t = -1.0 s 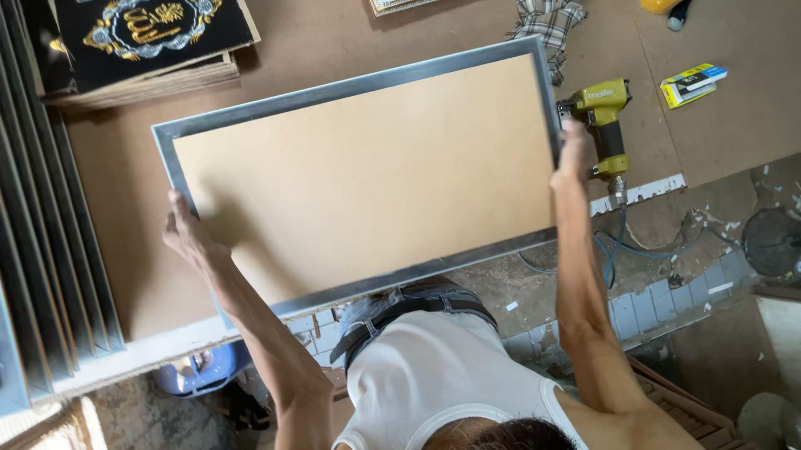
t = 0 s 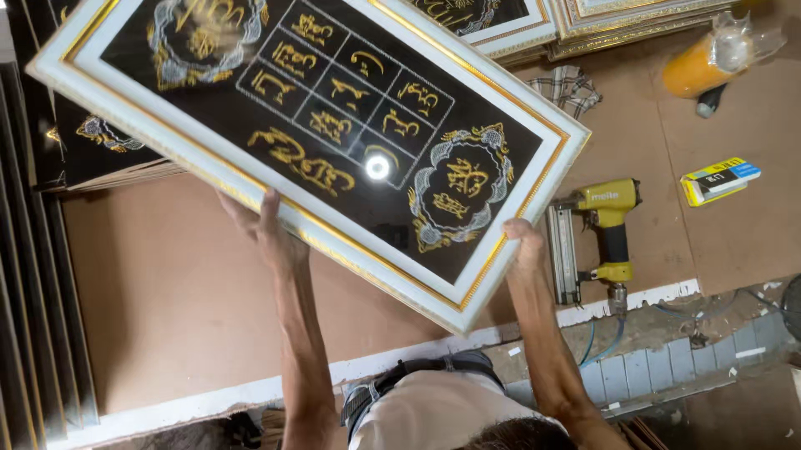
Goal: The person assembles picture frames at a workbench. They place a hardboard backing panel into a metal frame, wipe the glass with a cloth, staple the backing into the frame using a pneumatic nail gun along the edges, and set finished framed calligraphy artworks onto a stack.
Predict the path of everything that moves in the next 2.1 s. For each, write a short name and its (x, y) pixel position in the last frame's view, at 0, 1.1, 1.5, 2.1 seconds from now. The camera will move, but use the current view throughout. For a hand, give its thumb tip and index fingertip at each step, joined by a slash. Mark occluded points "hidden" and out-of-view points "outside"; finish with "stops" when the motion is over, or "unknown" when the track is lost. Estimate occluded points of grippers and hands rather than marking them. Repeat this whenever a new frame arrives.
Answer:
white and gold framed calligraphy picture: (319, 112) (443, 43) (432, 45) (442, 17)
right hand: (511, 228)/(506, 222) (472, 68)/(473, 82) (456, 64)/(454, 66) (456, 44)/(452, 54)

